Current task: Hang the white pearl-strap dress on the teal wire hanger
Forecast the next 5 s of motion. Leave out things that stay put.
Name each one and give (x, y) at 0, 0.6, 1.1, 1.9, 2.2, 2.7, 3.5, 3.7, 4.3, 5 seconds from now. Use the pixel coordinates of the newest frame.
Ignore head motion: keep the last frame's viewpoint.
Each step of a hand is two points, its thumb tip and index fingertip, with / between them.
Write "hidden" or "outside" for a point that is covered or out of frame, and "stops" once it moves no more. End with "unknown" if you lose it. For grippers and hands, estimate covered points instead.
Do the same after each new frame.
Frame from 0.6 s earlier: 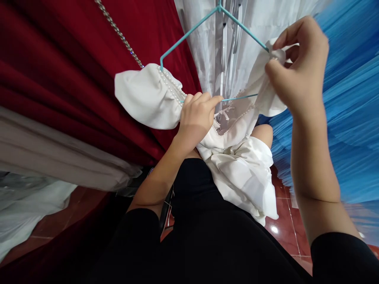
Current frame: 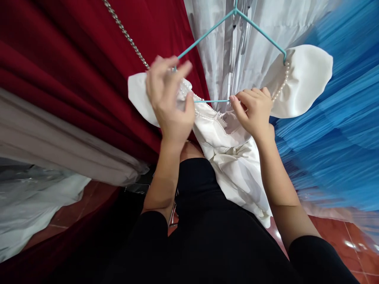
white pearl-strap dress: (232, 146) (234, 146) (240, 151) (243, 155) (242, 159) (230, 156) (234, 153) (236, 145) (233, 150) (235, 148)
teal wire hanger: (233, 63) (228, 63) (223, 66) (231, 65) (229, 66) (235, 66) (229, 62) stops
left hand: (194, 94)/(191, 68) (170, 110)/(173, 105) (211, 104)/(221, 101) (217, 105)/(230, 96) (215, 116)/(228, 104) (124, 59)/(117, 53) (218, 101)/(229, 99) (218, 104)/(229, 102) (219, 108)/(228, 102) (151, 86)/(151, 82)
right hand: (228, 97)/(232, 108) (227, 99)/(227, 104) (263, 83)/(264, 65) (250, 118)/(244, 106) (238, 97)/(240, 103) (243, 100)/(245, 106) (294, 102)/(298, 92) (326, 68)/(326, 60) (225, 86)/(228, 102) (220, 95)/(228, 107)

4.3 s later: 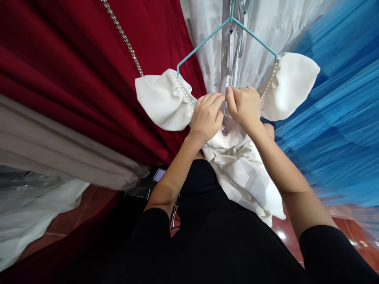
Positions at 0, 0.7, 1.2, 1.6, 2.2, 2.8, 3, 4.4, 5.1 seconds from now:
white pearl-strap dress: (234, 150) (236, 148) (240, 155) (242, 150) (240, 155) (241, 161) (233, 156) (239, 146) (231, 145)
left hand: (219, 109)/(227, 103) (151, 88)/(151, 85) (214, 107)/(219, 103) (214, 106)/(218, 106) (211, 107)/(221, 98) (193, 129)/(201, 119) unknown
right hand: (225, 88)/(228, 103) (220, 96)/(228, 108) (232, 92)/(230, 92) (292, 72)/(282, 58) (263, 110)/(260, 107) (244, 94)/(251, 107) (244, 93)/(249, 105) (302, 62)/(294, 50) (229, 97)/(230, 106)

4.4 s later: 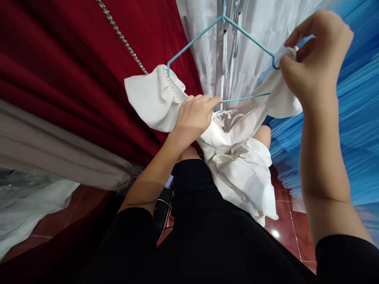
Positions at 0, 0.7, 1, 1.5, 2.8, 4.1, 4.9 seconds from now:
white pearl-strap dress: (232, 146) (224, 145) (225, 143) (234, 155) (233, 159) (228, 152) (227, 150)
left hand: (208, 107)/(222, 103) (168, 80)/(174, 62) (121, 83)/(132, 72) (209, 106)/(215, 95) (198, 124)/(202, 115) (213, 103)/(219, 106) (210, 102)/(218, 103)
right hand: (293, 65)/(286, 52) (223, 97)/(225, 106) (223, 98)/(223, 105) (224, 94)/(218, 94) (231, 99)/(233, 107) (297, 101)/(314, 78) (251, 72)/(248, 47)

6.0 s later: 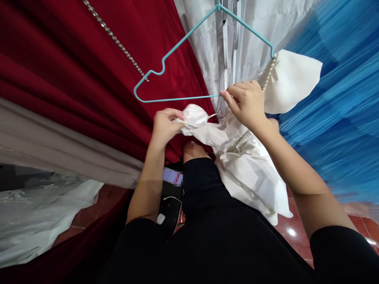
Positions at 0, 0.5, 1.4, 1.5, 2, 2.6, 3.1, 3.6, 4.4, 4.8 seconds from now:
white pearl-strap dress: (240, 150) (240, 149) (240, 153) (241, 154) (241, 158) (233, 155) (235, 147) (236, 147) (230, 140) (238, 149)
teal wire hanger: (218, 59) (221, 61) (225, 61) (232, 61) (231, 60) (231, 61) (225, 61) stops
left hand: (184, 123)/(182, 120) (202, 96)/(209, 87) (206, 103)/(217, 100) (210, 103)/(222, 99) (196, 126)/(196, 120) (179, 56)/(164, 37) (214, 100)/(225, 96) (215, 103)/(225, 95) (122, 68)/(126, 50) (185, 119)/(185, 118)
right hand: (220, 90)/(227, 102) (223, 93)/(227, 103) (263, 113)/(257, 113) (250, 110)/(243, 107) (238, 90)/(239, 99) (240, 98)/(236, 101) (289, 97)/(291, 87) (286, 47)/(282, 30) (222, 97)/(221, 99) (222, 97)/(220, 97)

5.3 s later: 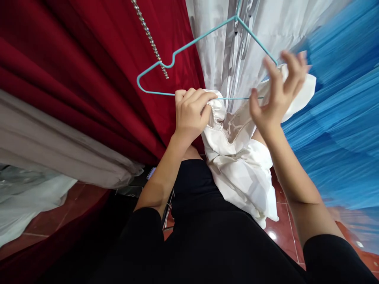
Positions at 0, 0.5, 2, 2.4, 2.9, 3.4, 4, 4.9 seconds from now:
white pearl-strap dress: (238, 151) (240, 151) (227, 154) (235, 156) (233, 150) (233, 147) (234, 149) (238, 153)
teal wire hanger: (229, 66) (232, 68) (235, 66) (239, 65) (235, 68) (234, 69) (233, 64) (230, 65)
left hand: (207, 103)/(217, 98) (207, 104)/(218, 105) (124, 64)/(110, 59) (223, 81)/(231, 59) (223, 102)/(223, 109) (224, 103)/(221, 109) (215, 102)/(223, 92) (194, 117)/(196, 115)
right hand: (253, 88)/(257, 64) (301, 79)/(293, 63) (245, 103)/(253, 108) (245, 105)/(251, 109) (300, 104)/(315, 88) (299, 60)/(289, 45) (235, 94)/(235, 101) (228, 96)/(230, 103)

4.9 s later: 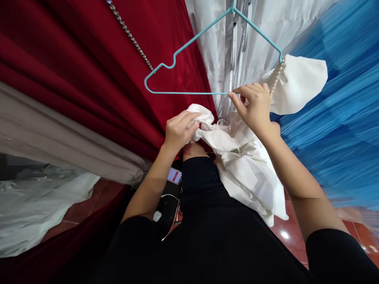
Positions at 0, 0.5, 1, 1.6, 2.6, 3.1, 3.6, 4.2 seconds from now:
white pearl-strap dress: (242, 150) (242, 147) (242, 144) (242, 154) (235, 152) (237, 146) (238, 139) (239, 146)
teal wire hanger: (230, 58) (236, 58) (239, 60) (230, 60) (236, 61) (232, 61) stops
left hand: (196, 115)/(198, 112) (222, 97)/(221, 101) (222, 98)/(221, 105) (218, 97)/(218, 104) (193, 42)/(179, 14) (226, 97)/(224, 105) (224, 96)/(220, 106) (225, 97)/(225, 102)
right hand: (229, 91)/(232, 98) (266, 82)/(276, 48) (317, 61)/(300, 55) (240, 79)/(247, 94) (246, 87)/(260, 102) (302, 92)/(311, 77) (331, 64)/(336, 51) (234, 82)/(240, 89)

